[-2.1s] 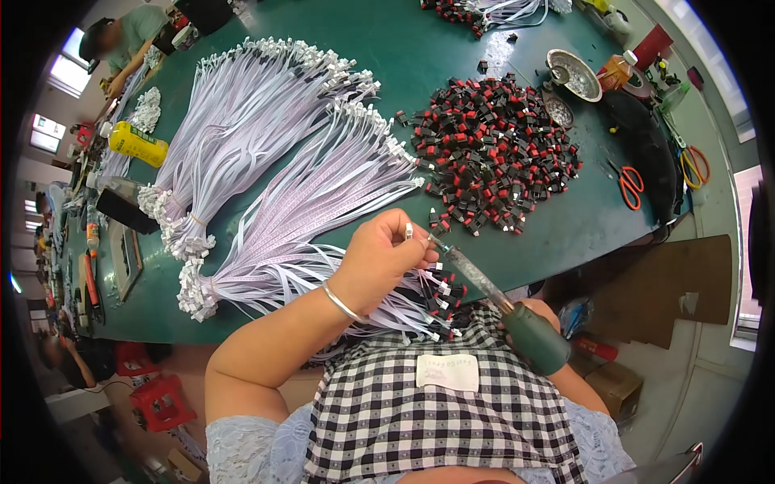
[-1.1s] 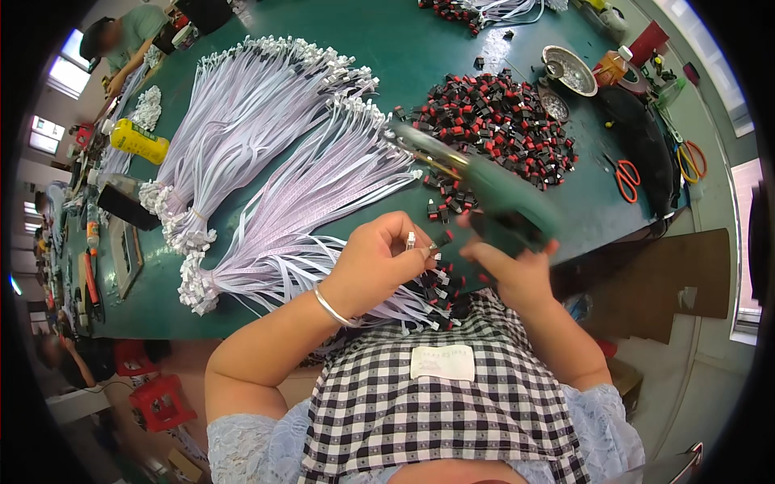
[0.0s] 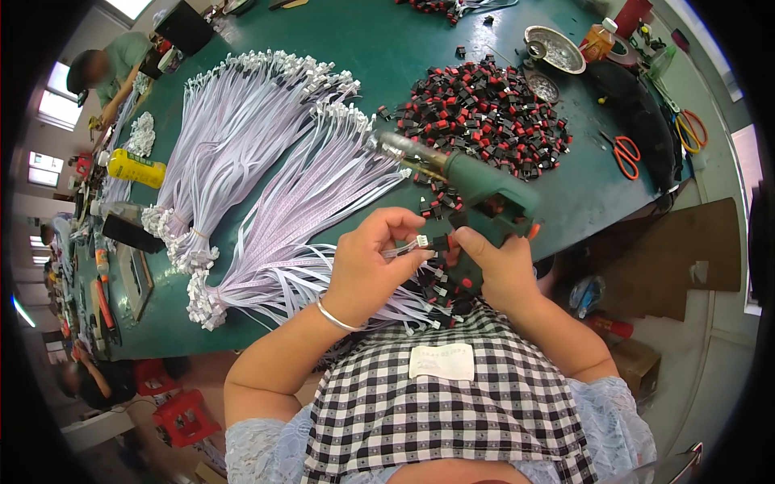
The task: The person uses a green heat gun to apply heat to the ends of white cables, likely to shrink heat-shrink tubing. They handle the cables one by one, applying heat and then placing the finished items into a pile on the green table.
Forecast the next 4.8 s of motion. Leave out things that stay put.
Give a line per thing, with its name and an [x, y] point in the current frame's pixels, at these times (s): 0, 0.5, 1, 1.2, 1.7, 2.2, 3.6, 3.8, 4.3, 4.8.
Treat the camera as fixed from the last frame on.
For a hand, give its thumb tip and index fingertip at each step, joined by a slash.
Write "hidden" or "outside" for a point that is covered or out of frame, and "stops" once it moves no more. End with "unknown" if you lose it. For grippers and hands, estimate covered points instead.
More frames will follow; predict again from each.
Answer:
green soldering heat gun: [473, 180] [476, 181] [463, 203] [461, 208] [540, 268] [535, 313] [496, 199] [494, 199] [622, 147] [452, 139]
white ribbon cable with connector: [406, 247] [422, 248] [423, 247] [419, 248] [412, 237] [414, 232] [421, 257] [420, 262] [419, 289] hidden
small red and black switch: [444, 242] [453, 239] [448, 245] [446, 247] [439, 230] [439, 224] [454, 263] [454, 261] hidden hidden
left hand: [421, 257]/[412, 223] [425, 261]/[425, 250] [430, 255]/[424, 256] [431, 257]/[425, 256] [426, 245]/[418, 245] [426, 241]/[418, 240] [434, 270]/[426, 253] [428, 269]/[423, 257] [426, 295]/[425, 284] [433, 321]/[449, 305]
right hand: [455, 235]/[457, 221] [454, 247]/[455, 221] [450, 254]/[449, 224] [450, 258]/[447, 225] [507, 267]/[508, 239] [514, 321]/[516, 315] [464, 260]/[462, 248] [461, 263]/[459, 250] [573, 189]/[574, 172] [482, 149]/[474, 115]

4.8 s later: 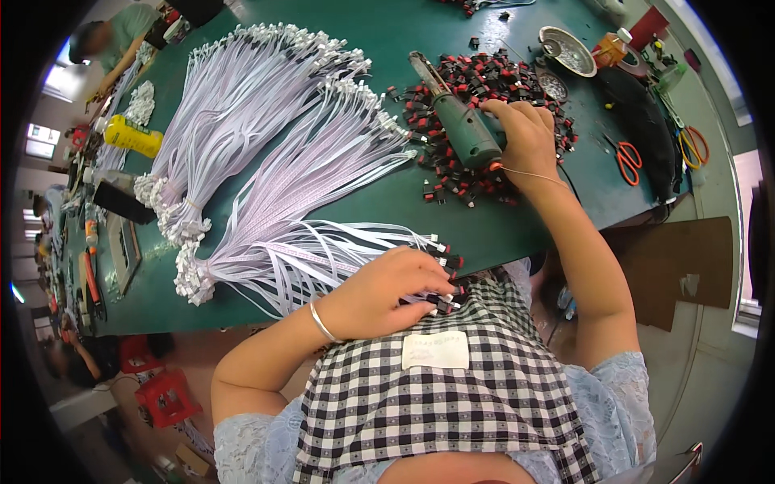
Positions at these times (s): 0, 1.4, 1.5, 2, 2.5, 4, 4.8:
green soldering heat gun: [460, 126] [490, 189] [484, 194] [449, 170] hidden [507, 293] [448, 143]
white ribbon cable with connector: hidden [369, 215] [367, 217] [376, 221] [388, 236] [367, 204] [382, 221]
small red and black switch: hidden [450, 235] [444, 235] [425, 225] hidden [414, 192] [425, 220]
left hand: [430, 306]/[448, 290] [370, 225]/[387, 206] [377, 230]/[392, 214] [396, 235]/[397, 228] [402, 240]/[400, 238] [393, 203]/[387, 206] [399, 230]/[392, 227]
right hand: [488, 138]/[485, 104] [457, 241]/[457, 216] [450, 247]/[448, 220] [432, 229]/[435, 209] unknown

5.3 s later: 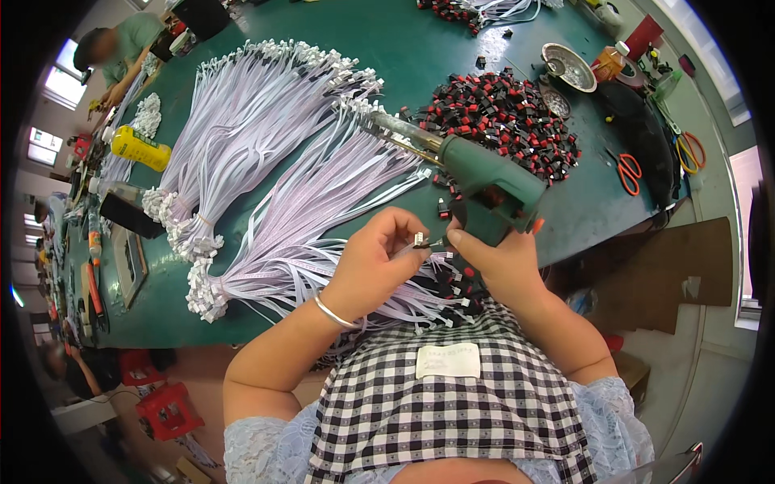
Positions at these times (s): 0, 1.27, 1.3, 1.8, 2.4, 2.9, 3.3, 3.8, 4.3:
green soldering heat gun: [473, 168] [482, 219] [481, 219] [477, 234] [538, 314] [528, 317] [510, 208] [486, 212] [484, 217]
white ribbon cable with connector: [411, 244] [413, 248] [415, 248] [422, 246] [417, 230] [417, 230] [421, 258] [419, 271] [425, 273]
small red and black switch: [448, 241] [447, 246] [446, 247] [445, 245] [442, 219] [441, 222] [447, 255] [452, 269] [451, 276]
left hand: [423, 258]/[419, 233] [426, 258]/[422, 255] [428, 259]/[424, 256] [431, 252]/[425, 251] [425, 239]/[418, 240] [423, 239]/[417, 240] [433, 264]/[424, 265] [429, 279]/[425, 253] [432, 282]/[428, 258]
right hand: [455, 236]/[459, 219] [451, 253]/[448, 227] [451, 254]/[446, 228] [454, 258]/[455, 219] [528, 301]/[508, 307] [513, 315]/[516, 294] [481, 268]/[479, 229] [459, 273]/[459, 254] [457, 281]/[457, 264]

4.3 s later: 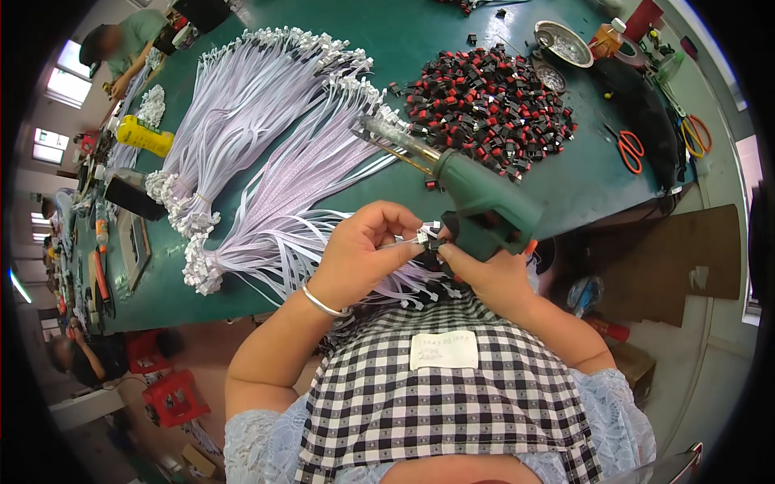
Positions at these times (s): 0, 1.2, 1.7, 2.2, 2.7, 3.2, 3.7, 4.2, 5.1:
green soldering heat gun: [471, 185] [534, 167] [544, 168] [524, 140] [574, 167] [624, 233] [579, 230] [581, 225] [591, 217]
small red and black switch: hidden hidden hidden hidden hidden [514, 226] [547, 270] [549, 265] [557, 259]
bunch of white cables with switches attached: [394, 286] [296, 303] [296, 326] [293, 285] [287, 300] [356, 345] stops
left hand: [417, 250]/[413, 227] [328, 335]/[305, 333] [278, 311]/[273, 309] [329, 302]/[363, 268] [331, 349]/[347, 336] [505, 236]/[509, 217] [431, 212]/[414, 196] [353, 189]/[337, 188] [370, 143]/[377, 129]
right hand: [443, 251]/[444, 234] [510, 209]/[514, 165] [519, 208]/[518, 169] [495, 178]/[495, 142] [546, 201]/[544, 160] [582, 266]/[588, 234] [546, 277]/[547, 256] [552, 271]/[551, 251] [562, 262]/[559, 244]

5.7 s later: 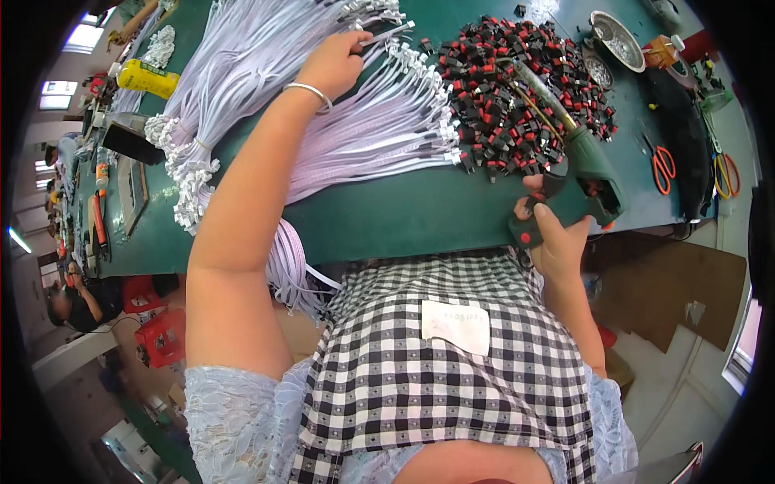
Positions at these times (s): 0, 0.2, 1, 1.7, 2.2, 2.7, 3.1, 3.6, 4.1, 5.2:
green soldering heat gun: [586, 157] [584, 152] [587, 160] [589, 156] [576, 156] [551, 174] [538, 164] [518, 158] [584, 225] [600, 258]
white ribbon cable with connector: hidden hidden hidden [426, 173] [362, 193] [369, 194] [353, 207] [356, 208] [348, 209] [352, 202]
small red and black switch: [533, 202] [533, 196] [534, 203] [536, 201] [526, 207] [498, 222] [489, 218] [478, 209] [476, 182] [470, 175]
left hand: [351, 56]/[368, 35] [354, 47]/[369, 26] [417, 198]/[414, 180] [416, 184]/[413, 176] [426, 204]/[443, 178] [453, 220]/[452, 213] [447, 228]/[445, 219] [452, 222]/[452, 212] [448, 194]/[444, 193] [445, 186]/[441, 185]
right hand: [538, 205]/[542, 179] [541, 201]/[544, 176] [537, 209]/[542, 185] [543, 205]/[546, 179] [530, 212]/[529, 191] [504, 229]/[505, 191] [496, 223]/[491, 201] [487, 212]/[485, 202] [531, 230]/[528, 212] [556, 263]/[552, 229]

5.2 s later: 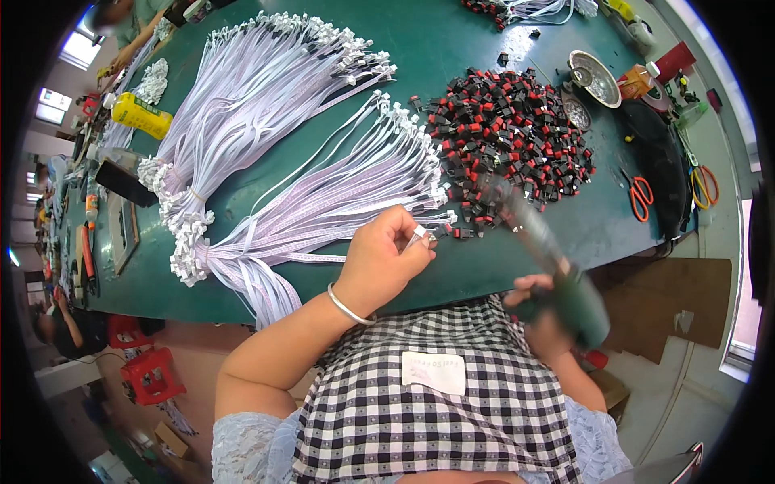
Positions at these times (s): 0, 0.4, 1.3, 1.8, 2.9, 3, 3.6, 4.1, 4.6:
green soldering heat gun: [574, 296] [494, 194] [493, 210] [501, 199] [482, 258] [482, 257] [528, 329] [520, 327] [502, 222]
small red and black switch: [446, 230] [452, 254] [451, 257] [453, 263] [447, 265] [446, 264] [445, 230] [445, 227] [447, 258]
left hand: [422, 242]/[419, 241] [424, 262]/[421, 257] [429, 269]/[420, 249] [431, 268]/[425, 253] [429, 268]/[427, 267] [430, 268]/[428, 267] [423, 247]/[420, 243] [421, 245]/[418, 243] [427, 269]/[424, 262]
right hand: [530, 306]/[527, 274] [459, 247]/[465, 231] [450, 260]/[457, 242] [462, 251]/[465, 243] [459, 268]/[454, 246] [458, 270]/[455, 248] [503, 331]/[506, 326] [494, 327]/[497, 316] [463, 266]/[470, 238]

